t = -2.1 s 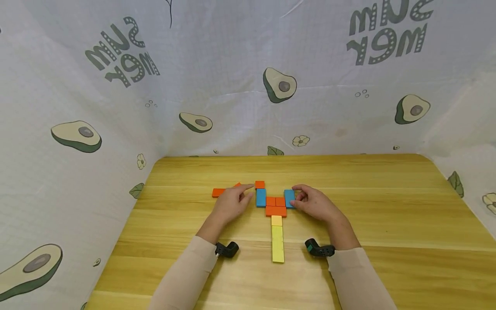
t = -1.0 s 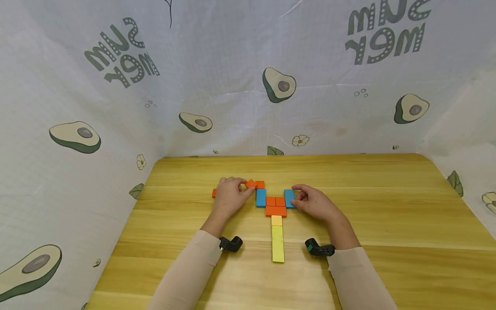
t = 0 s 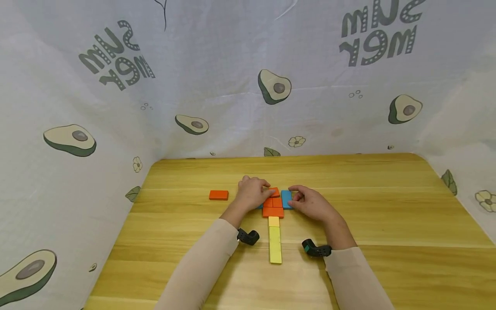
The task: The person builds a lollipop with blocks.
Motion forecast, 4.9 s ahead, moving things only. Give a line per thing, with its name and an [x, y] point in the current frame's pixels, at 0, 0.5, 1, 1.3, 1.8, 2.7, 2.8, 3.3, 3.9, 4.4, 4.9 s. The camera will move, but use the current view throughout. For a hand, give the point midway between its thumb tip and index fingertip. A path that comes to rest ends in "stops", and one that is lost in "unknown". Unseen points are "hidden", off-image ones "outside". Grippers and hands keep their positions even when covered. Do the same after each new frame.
small orange square block: hidden hidden hidden hidden hidden [254, 183] [252, 182] [249, 180] [264, 185] [267, 190] [267, 193]
left hand: [283, 190] [285, 192] [285, 192] [285, 192] [283, 189] [261, 181] [262, 181] [259, 182] [273, 186] [276, 191] [276, 193]

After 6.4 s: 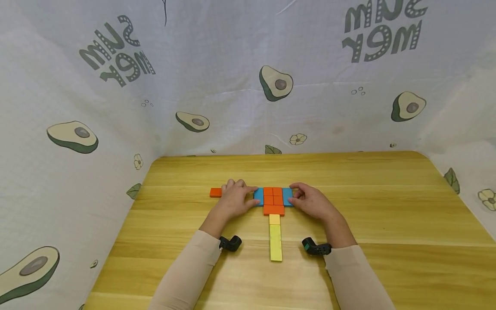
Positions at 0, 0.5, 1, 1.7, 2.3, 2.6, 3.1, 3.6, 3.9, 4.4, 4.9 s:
orange rectangular block: [218, 192] [218, 192] [218, 192] [219, 192] [222, 191] [232, 190] [256, 180] [274, 181] stops
left hand: [269, 195] [270, 195] [261, 190] [225, 193] [224, 194] [234, 192] [258, 183] [276, 181] stops

